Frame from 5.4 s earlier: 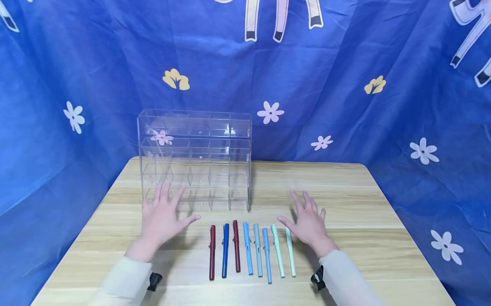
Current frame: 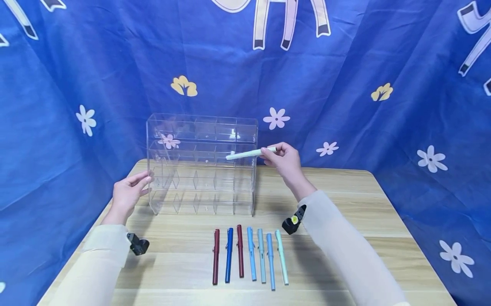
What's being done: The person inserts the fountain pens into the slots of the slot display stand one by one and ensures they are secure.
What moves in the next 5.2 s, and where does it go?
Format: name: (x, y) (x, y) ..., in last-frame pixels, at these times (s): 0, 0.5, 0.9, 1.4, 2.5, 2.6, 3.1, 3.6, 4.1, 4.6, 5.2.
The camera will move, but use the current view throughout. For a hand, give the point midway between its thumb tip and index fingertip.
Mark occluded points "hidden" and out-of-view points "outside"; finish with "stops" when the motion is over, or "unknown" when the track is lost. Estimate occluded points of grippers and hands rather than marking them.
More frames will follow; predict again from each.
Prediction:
pale green fountain pen: (251, 154) (234, 143) (221, 144) (214, 147) (213, 151) stops
right hand: (252, 149) (232, 140) (218, 142) (209, 143) (203, 145) (204, 145) (206, 147) (205, 146) (206, 146) (206, 147) (209, 144)

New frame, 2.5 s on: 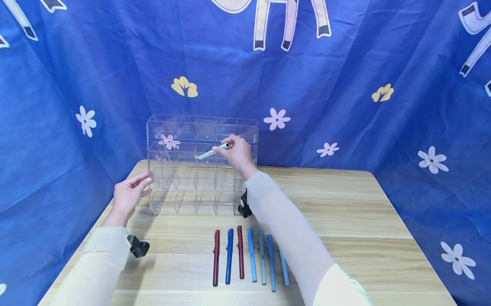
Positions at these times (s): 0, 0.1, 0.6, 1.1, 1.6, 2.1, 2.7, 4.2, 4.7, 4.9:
right hand: (204, 146) (204, 146) (207, 148) (206, 146) (207, 147) (206, 148) (209, 145) (253, 185) (262, 210) (265, 218)

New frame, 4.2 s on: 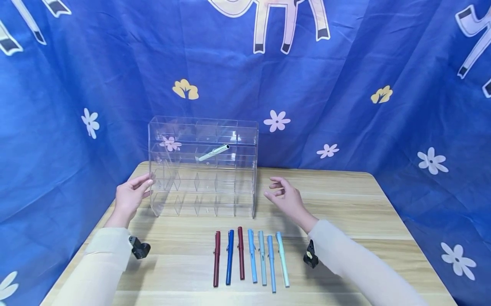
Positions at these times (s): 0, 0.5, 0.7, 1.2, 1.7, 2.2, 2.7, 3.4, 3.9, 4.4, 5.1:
mint aqua fountain pen: (282, 258) (282, 258) (282, 258) (282, 258) (285, 259) (287, 260) (293, 242) (289, 207) (278, 183) (264, 159) (242, 148)
right hand: (254, 186) (262, 210) (266, 219) (267, 237) (265, 243) (269, 244) (277, 225) (285, 197) (277, 177) (262, 155) (237, 147)

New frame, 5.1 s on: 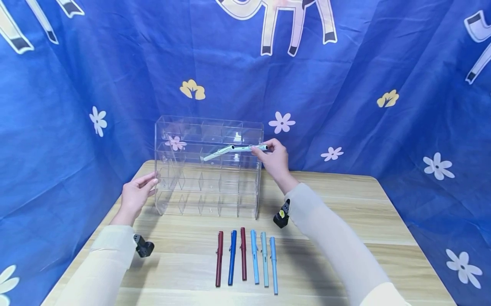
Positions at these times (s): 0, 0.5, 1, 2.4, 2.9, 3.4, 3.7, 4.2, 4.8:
mint aqua fountain pen: (248, 149) (239, 152) stops
right hand: (243, 147) (231, 148) (229, 148) (231, 149) (235, 148) (238, 149) (247, 153) (259, 172) (271, 202)

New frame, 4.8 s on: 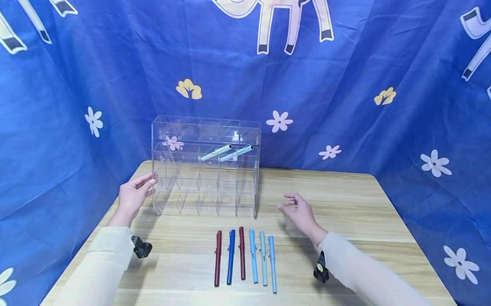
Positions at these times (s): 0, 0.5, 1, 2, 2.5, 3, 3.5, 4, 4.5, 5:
light blue fountain pen: (273, 264) (273, 264) (273, 264) (275, 262) (277, 261) (282, 243) (288, 214) (283, 186) (276, 161) (271, 152)
right hand: (269, 201) (270, 226) (264, 241) (259, 250) (261, 249) (268, 232) (279, 207) (277, 181) (270, 159) (263, 151)

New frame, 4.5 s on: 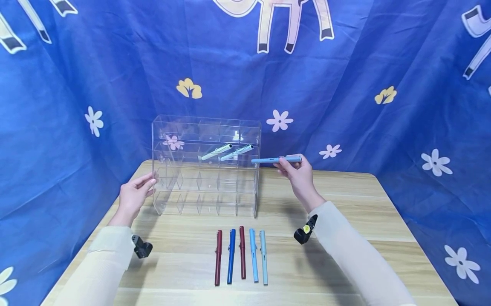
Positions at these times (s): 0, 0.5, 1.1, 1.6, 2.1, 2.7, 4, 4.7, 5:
light blue fountain pen: (276, 160) (271, 151) (261, 150) (255, 152) stops
right hand: (271, 158) (263, 150) (250, 150) (247, 150) (246, 149) (248, 146) (250, 145) (269, 159) (275, 173)

